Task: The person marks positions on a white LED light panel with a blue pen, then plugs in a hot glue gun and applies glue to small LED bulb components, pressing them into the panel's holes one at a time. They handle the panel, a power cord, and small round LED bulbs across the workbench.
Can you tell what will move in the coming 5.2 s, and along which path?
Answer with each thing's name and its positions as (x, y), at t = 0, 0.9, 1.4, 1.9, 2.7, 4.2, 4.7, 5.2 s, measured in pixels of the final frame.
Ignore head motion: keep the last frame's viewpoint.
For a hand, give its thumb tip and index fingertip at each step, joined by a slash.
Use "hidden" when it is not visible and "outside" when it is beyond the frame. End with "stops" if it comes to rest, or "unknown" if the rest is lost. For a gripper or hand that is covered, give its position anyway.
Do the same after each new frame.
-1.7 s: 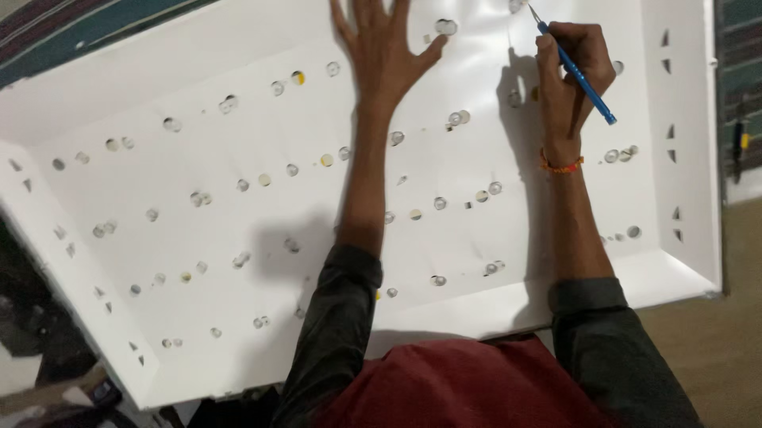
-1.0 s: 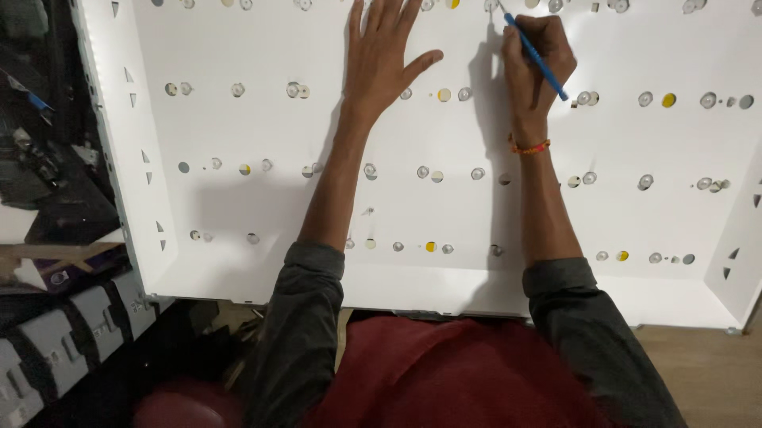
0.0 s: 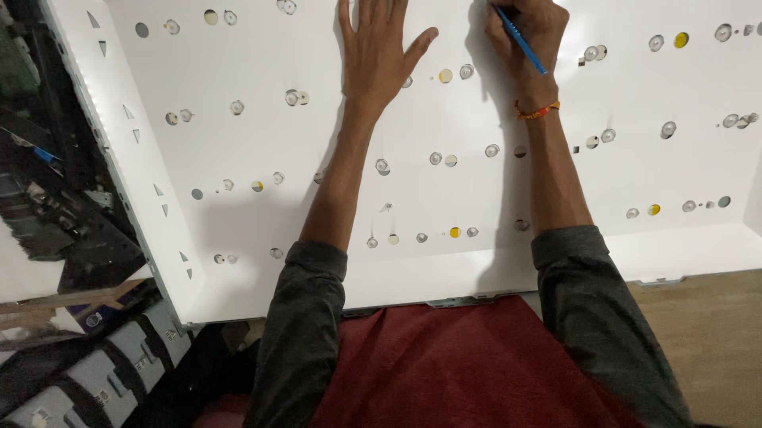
blue pen-like tool: (518, 37) (545, 26) (568, 11) (463, 16) (456, 20) (422, 27) (390, 9) (384, 27)
right hand: (503, 7)/(498, 2) outside outside outside outside/(419, 11) (388, 10)/(388, 5) outside/(353, 6) (347, 0)/(352, 4)

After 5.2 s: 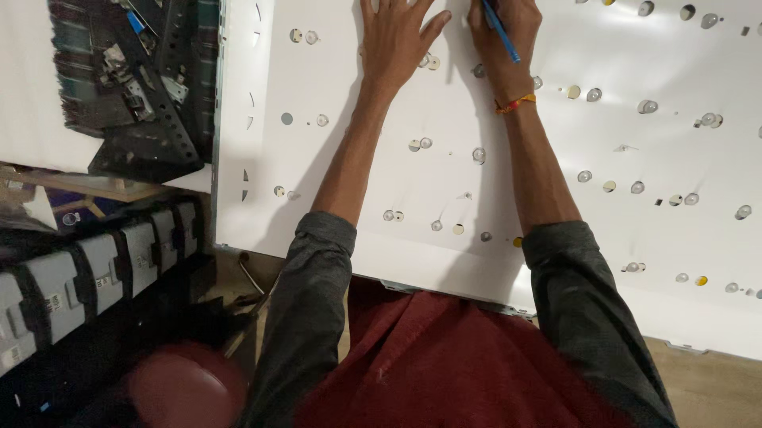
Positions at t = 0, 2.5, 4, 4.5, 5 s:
blue pen-like tool: (500, 30) hidden hidden hidden (456, 1)

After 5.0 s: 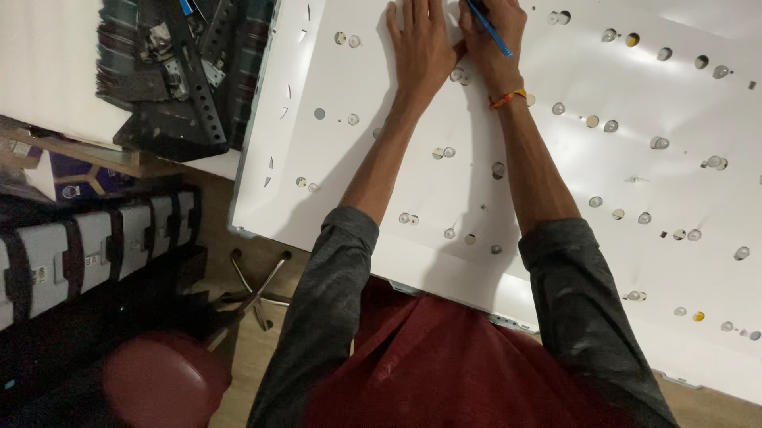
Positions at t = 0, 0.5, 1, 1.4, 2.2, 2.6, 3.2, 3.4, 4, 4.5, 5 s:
blue pen-like tool: (487, 25) (567, 104) (505, 195) (504, 186) (529, 202) (529, 202) hidden hidden hidden hidden hidden
left hand: (469, 35)/outside (468, 4)/outside (495, 162)/(490, 147) (495, 210)/(489, 192) (589, 329)/(596, 312) (624, 368)/(640, 351) outside outside outside/(755, 305) outside outside
right hand: outside (557, 86)/(562, 68) (505, 195)/(505, 171) (494, 195)/(496, 170) (558, 327)/(576, 318) (601, 355)/(620, 346) outside (746, 413)/(752, 407) outside outside outside

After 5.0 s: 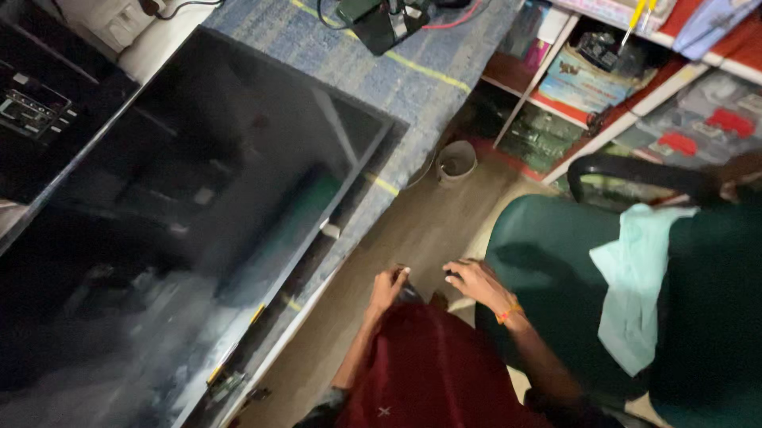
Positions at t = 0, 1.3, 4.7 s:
left hand: (406, 270)/(404, 272) (435, 165)/(431, 158) (457, 79)/(443, 72)
right hand: (444, 277)/(441, 265) (464, 110)/(443, 120) outside

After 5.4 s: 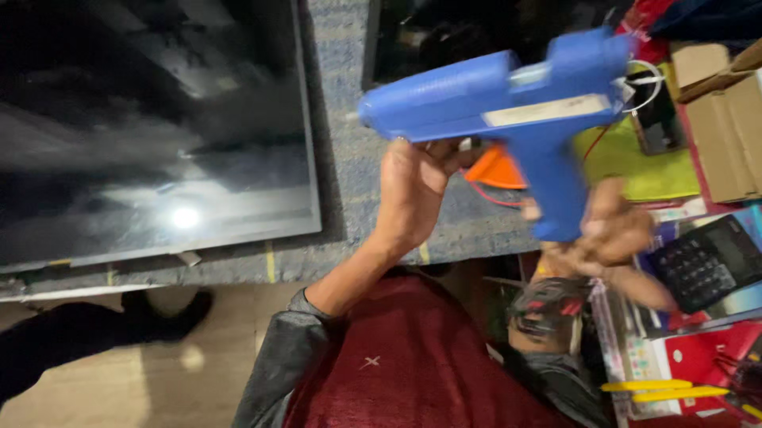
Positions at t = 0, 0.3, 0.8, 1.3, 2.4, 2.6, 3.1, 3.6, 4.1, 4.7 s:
blue hot glue gun: (524, 109) (376, 154) (385, 175) (295, 224) outside outside outside outside outside outside
coiled black power cord: (545, 314) (413, 282) (393, 258) (361, 301) outside outside outside outside outside outside
left hand: (401, 144)/(439, 105) (325, 112)/(374, 109) (366, 150)/(373, 142) (301, 241)/(249, 208) outside outside outside outside outside outside
right hand: (591, 284)/(567, 255) (421, 299)/(449, 278) (412, 233)/(456, 190) (337, 265)/(325, 212) outside outside outside outside outside outside

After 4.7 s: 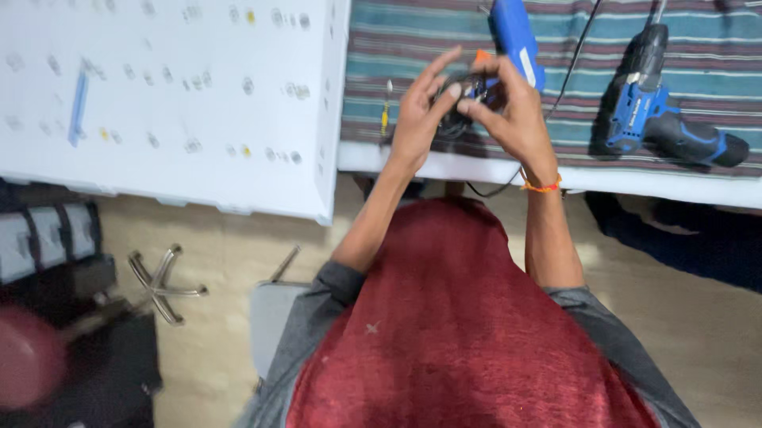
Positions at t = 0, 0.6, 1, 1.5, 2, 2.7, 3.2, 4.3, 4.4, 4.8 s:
coiled black power cord: (462, 102) (459, 99) (421, 85) (445, 60) (438, 49) (471, 51) (439, 61) (462, 73) (452, 80) (443, 87)
left hand: (459, 91)/(457, 54) (437, 89)/(436, 62) (352, 81)/(342, 67) (448, 92)/(388, 66) (423, 56)/(414, 43) (454, 49)/(454, 29) (431, 36)/(437, 53) (454, 90)/(451, 75) (441, 93)/(441, 77) (444, 100)/(420, 78)
right hand: (458, 105)/(478, 68) (471, 81)/(469, 41) (452, 90)/(439, 47) (467, 41)/(478, 24) (473, 53)/(482, 44) (523, 30)/(516, 20) (489, 79)/(494, 58) (520, 54)/(512, 72) (542, 29)/(532, 55) (546, 56)/(534, 44)

